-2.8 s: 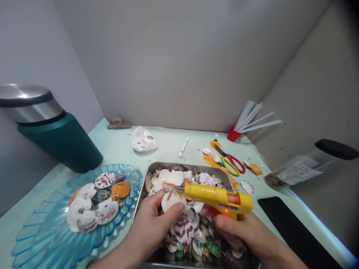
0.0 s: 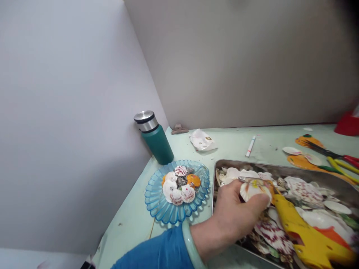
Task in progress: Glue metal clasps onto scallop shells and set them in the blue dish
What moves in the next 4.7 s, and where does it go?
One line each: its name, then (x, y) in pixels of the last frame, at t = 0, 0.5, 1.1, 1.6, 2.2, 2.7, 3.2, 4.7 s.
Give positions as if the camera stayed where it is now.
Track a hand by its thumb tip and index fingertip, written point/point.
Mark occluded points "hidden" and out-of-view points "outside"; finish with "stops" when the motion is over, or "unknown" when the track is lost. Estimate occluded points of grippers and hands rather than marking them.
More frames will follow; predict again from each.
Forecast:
white scallop shell with metal clasp: (255, 191) (252, 189) (253, 192) (253, 193) (260, 197) (266, 201) (266, 203) (270, 209)
left hand: (265, 196)/(265, 193) (266, 196)/(266, 190) (270, 195)/(265, 198) (271, 195)/(264, 199) (278, 199)/(274, 203) (270, 197)/(268, 217) (274, 197)/(277, 216) (273, 199)/(280, 222)

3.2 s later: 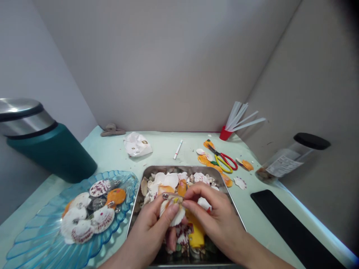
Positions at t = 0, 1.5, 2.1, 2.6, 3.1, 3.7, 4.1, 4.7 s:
white scallop shell with metal clasp: (173, 210) (174, 215) (175, 214) (173, 214) (175, 220) (174, 218) (175, 219) (174, 215)
left hand: (178, 203)/(181, 217) (178, 205)/(181, 224) (178, 209)/(187, 213) (173, 214)/(182, 203) (174, 211)/(186, 205) (180, 210)/(188, 207) (181, 212)/(191, 220) (181, 213)/(190, 207)
right hand: (188, 202)/(188, 206) (192, 213)/(176, 209) (194, 215)/(178, 209) (191, 210)/(188, 216) (192, 216)/(192, 223) (193, 212)/(184, 205) (197, 215)/(179, 205) (197, 211)/(182, 202)

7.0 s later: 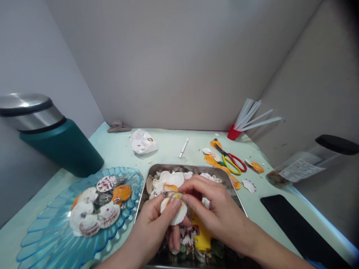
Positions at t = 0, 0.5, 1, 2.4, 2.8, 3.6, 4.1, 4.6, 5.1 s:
yellow hot glue gun: (202, 232) (202, 232) (202, 232) (202, 232) (202, 232) (202, 232) (201, 222) (222, 206) (212, 220)
white scallop shell with metal clasp: (174, 208) (175, 210) (175, 210) (176, 214) (176, 207) (171, 205) (166, 199) stops
left hand: (182, 198)/(186, 217) (181, 200)/(185, 219) (179, 199)/(183, 224) (180, 204)/(180, 238) (181, 203)/(184, 220) (179, 194)/(181, 221) (174, 191)/(177, 216) (177, 193)/(181, 218) (176, 195)/(178, 216)
right hand: (186, 195)/(180, 198) (186, 197)/(180, 196) (188, 197)/(176, 196) (189, 204)/(177, 203) (190, 195)/(185, 198) (187, 192)/(183, 198) (222, 239)/(210, 223) (213, 224)/(209, 209) (206, 235)/(198, 218)

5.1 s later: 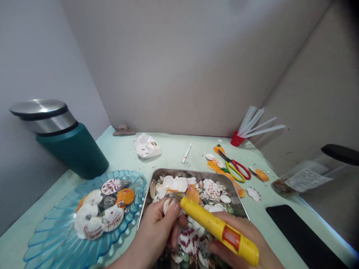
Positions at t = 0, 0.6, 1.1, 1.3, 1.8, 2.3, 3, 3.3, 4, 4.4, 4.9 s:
left hand: (181, 200)/(182, 222) (181, 199)/(184, 223) (182, 198)/(184, 225) (184, 202)/(185, 231) (185, 204)/(184, 231) (185, 204)/(183, 231) (185, 204)/(182, 228) (181, 200)/(183, 228) (182, 200)/(184, 228) (186, 204)/(184, 233) (185, 204)/(184, 233)
right hand: (210, 244)/(202, 225) (212, 240)/(206, 223) (214, 235)/(207, 223) (213, 235)/(206, 221) (216, 245)/(205, 227) (215, 243)/(204, 225) (212, 237)/(206, 226) (214, 236)/(210, 225) (212, 234)/(210, 226) (214, 240)/(209, 226) (216, 240)/(207, 225)

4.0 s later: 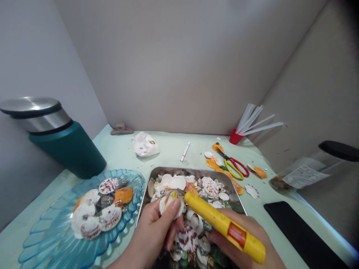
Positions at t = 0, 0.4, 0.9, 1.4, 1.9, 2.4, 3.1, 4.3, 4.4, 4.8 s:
yellow hot glue gun: (222, 223) (221, 227) (219, 228) (220, 229) (224, 225) (224, 224) (220, 232) (225, 222) (229, 213) (210, 219)
left hand: (180, 199)/(182, 227) (184, 203)/(183, 231) (183, 202)/(182, 231) (183, 202)/(181, 228) (177, 197)/(181, 223) (180, 200)/(182, 229) (184, 205)/(182, 230) (179, 198)/(178, 225) (175, 195)/(176, 222) (177, 197)/(178, 226)
right hand: (210, 232)/(208, 224) (212, 238)/(207, 224) (214, 238)/(206, 223) (210, 243)/(206, 228) (213, 234)/(210, 226) (214, 235)/(210, 224) (212, 245)/(206, 232) (214, 232)/(211, 226) (216, 221)/(216, 217) (230, 232)/(210, 214)

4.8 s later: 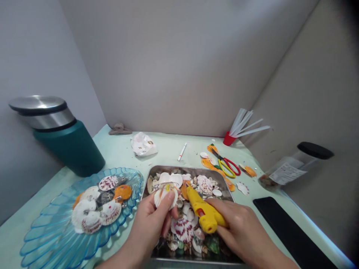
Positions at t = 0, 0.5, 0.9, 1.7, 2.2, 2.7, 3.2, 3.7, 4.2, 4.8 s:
yellow hot glue gun: (204, 211) (197, 214) (193, 220) stops
white scallop shell with metal clasp: (166, 197) (169, 200) (171, 202) (172, 204) (174, 212) (173, 215) (174, 213) (172, 206) stops
left hand: (175, 190)/(175, 217) (178, 193)/(176, 218) (182, 197)/(180, 222) (180, 196)/(180, 228) (180, 209)/(178, 237) (180, 213)/(183, 232) (182, 207)/(181, 240) (180, 198)/(180, 230) (185, 202)/(181, 230) (185, 205)/(182, 236)
right hand: (222, 222)/(205, 208) (208, 227)/(200, 203) (188, 198)/(180, 186) (185, 190)/(191, 202) (190, 196)/(193, 209) (189, 199)/(194, 214) (189, 197)/(196, 212) (188, 198)/(176, 195) (185, 195)/(177, 197) (186, 195)/(178, 199)

